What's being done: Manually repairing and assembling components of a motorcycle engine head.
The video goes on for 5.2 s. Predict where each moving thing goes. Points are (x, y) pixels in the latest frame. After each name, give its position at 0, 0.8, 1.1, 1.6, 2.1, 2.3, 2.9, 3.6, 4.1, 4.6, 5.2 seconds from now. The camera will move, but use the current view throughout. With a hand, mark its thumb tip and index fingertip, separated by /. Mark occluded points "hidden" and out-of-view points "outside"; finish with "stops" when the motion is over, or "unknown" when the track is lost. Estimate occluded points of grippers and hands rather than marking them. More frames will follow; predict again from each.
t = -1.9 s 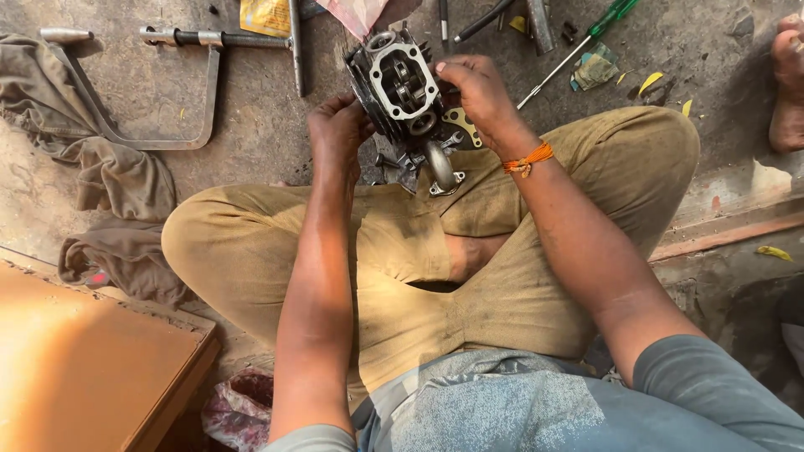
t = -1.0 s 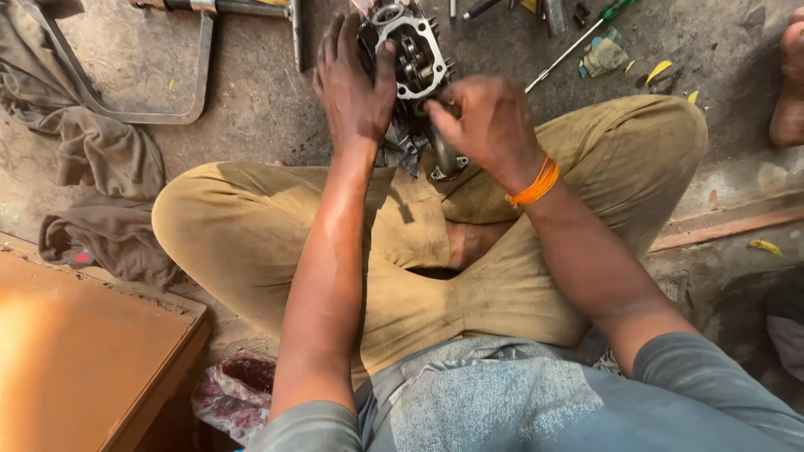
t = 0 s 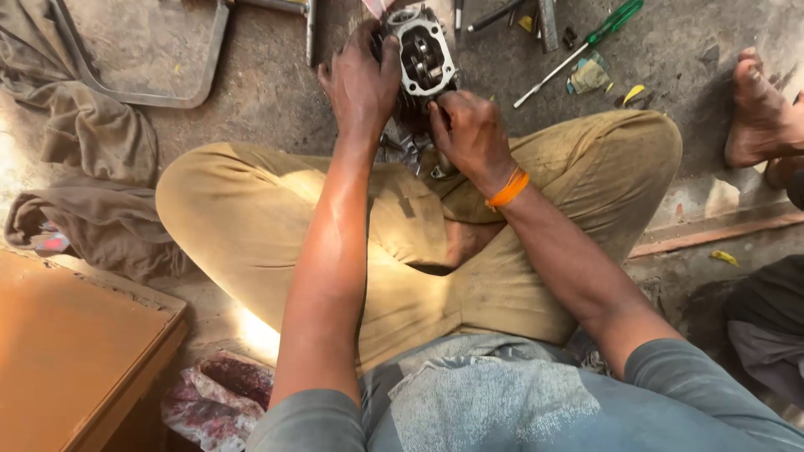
motorcycle engine cylinder head: (418, 64) (408, 53) (412, 52) (416, 54) (416, 49) (414, 53) (415, 66) (422, 56) (428, 79) (412, 86) (408, 88)
left hand: (389, 44)/(371, 25) (383, 83)/(373, 98) (378, 93)/(378, 98) (354, 63)/(366, 70) (363, 69)/(371, 69) (365, 71)/(369, 72) (370, 71)/(372, 78) (405, 92)/(389, 97) (431, 122)/(407, 145) (388, 74)/(380, 74) (381, 68)/(375, 71)
right hand: (433, 106)/(442, 113) (450, 39)/(453, 34) (457, 36)/(458, 27) (460, 33)/(459, 25) (457, 21)/(458, 16) (455, 24)/(456, 20) (457, 32)/(457, 22) (479, 18)/outside (469, 37)/(457, 14) (469, 84)/(458, 80) (447, 108)/(447, 90)

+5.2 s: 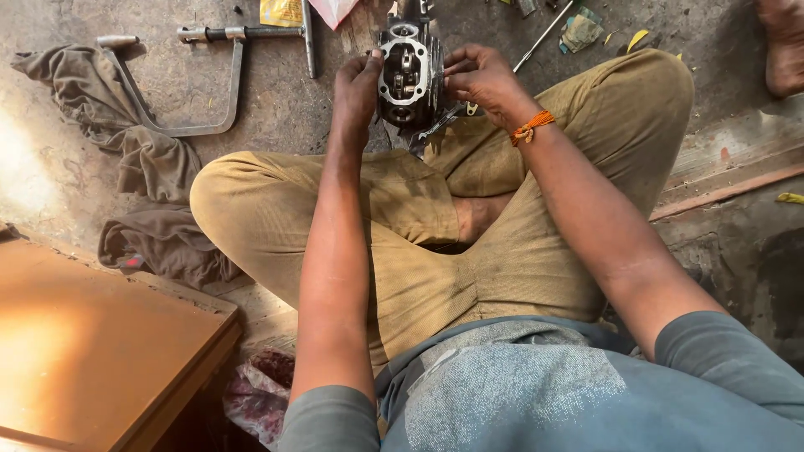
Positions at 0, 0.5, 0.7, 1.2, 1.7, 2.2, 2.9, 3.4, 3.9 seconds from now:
left hand: (376, 54)/(375, 61) (376, 48)/(378, 58) (376, 51)/(381, 61) (383, 55)/(385, 60) (380, 57)/(374, 54) (385, 53)/(371, 52) (383, 52)/(377, 65) (390, 71)/(365, 55) (384, 74)/(365, 52)
right hand: (448, 83)/(446, 65) (448, 64)/(451, 63) (452, 67)/(451, 59) (446, 64)/(441, 61) (442, 63)/(444, 60) (440, 62)/(439, 67) (434, 66)/(431, 71) (439, 69)/(435, 60) (432, 77)/(429, 62)

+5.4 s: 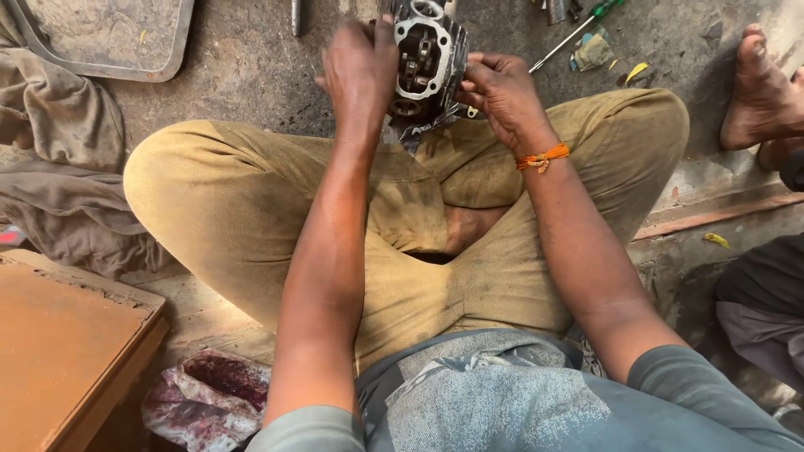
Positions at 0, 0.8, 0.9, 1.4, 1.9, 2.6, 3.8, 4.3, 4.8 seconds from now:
left hand: (384, 20)/(380, 40) (380, 21)/(381, 50) (380, 19)/(382, 57) (379, 20)/(371, 60) (382, 20)/(375, 61) (378, 28)/(383, 58) (377, 24)/(377, 52) (402, 36)/(396, 67) (396, 31)/(382, 52)

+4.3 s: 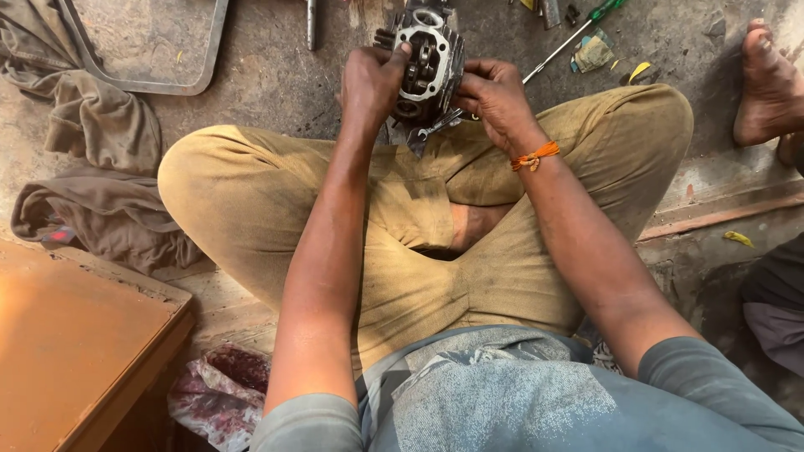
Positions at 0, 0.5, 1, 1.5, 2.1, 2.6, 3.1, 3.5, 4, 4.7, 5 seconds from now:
motorcycle engine cylinder head: (423, 67) (420, 64) (419, 67) (416, 66) (415, 56) (414, 54) (412, 50) (434, 44) (453, 51) (444, 37) (452, 45)
left hand: (405, 50)/(400, 78) (399, 46)/(387, 66) (384, 39)/(386, 66) (381, 43)/(376, 72) (385, 43)/(384, 49) (392, 43)/(386, 55) (438, 95)/(363, 26) (418, 68)/(382, 26) (438, 76)/(398, 7) (431, 58)/(381, 25) (450, 88)/(398, 12)
right hand: (454, 78)/(452, 71) (454, 72)/(452, 76) (452, 75)/(449, 76) (449, 74)/(446, 76) (443, 68)/(439, 67) (446, 70)/(438, 81) (446, 75)/(439, 72) (519, 17)/(484, 14) (458, 76)/(468, 27) (451, 67)/outside (446, 87)/outside

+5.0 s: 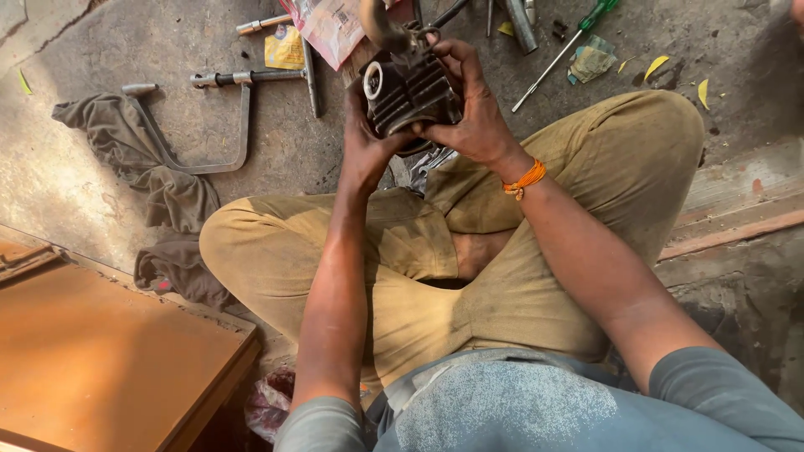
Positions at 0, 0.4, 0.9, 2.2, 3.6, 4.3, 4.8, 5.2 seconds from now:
motorcycle engine cylinder head: (410, 92) (418, 93) (449, 145) (425, 171) (415, 176) (418, 172) stops
left hand: (416, 128)/(365, 71) (426, 127)/(368, 69) (435, 191)/(444, 105) (399, 172)/(435, 128) (373, 152)/(385, 148) (377, 150)/(383, 153) (371, 147)/(384, 155) (382, 159)/(358, 154)
right hand: (410, 129)/(436, 47) (436, 137)/(440, 63) (511, 197)/(517, 179) (446, 171)/(446, 162) (450, 176)/(451, 168) (449, 172)/(453, 164) (447, 174)/(451, 165) (454, 153)/(468, 134)

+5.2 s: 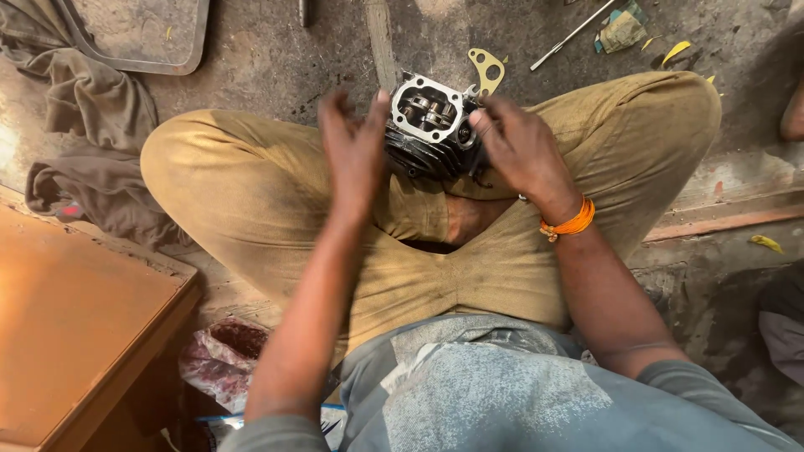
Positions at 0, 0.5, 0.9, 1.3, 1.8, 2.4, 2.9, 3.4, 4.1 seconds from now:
motorcycle engine cylinder head: (430, 126) (431, 148) (524, 198) (530, 253) (501, 227) (487, 218) (491, 209) (493, 209) (487, 200)
left hand: (391, 110)/(359, 98) (411, 141)/(384, 123) (500, 204)/(484, 145) (512, 257)/(541, 213) (515, 203)/(529, 171) (514, 188)/(506, 168) (516, 184)/(505, 167) (517, 181)/(505, 169) (518, 154)/(500, 160)
right hand: (474, 118)/(486, 98) (460, 210)/(484, 155) (474, 301)/(544, 251) (501, 351)/(492, 323) (558, 253)/(563, 234) (543, 223)/(547, 211) (541, 219)/(542, 208) (542, 219)/(546, 208) (540, 199)/(541, 188)

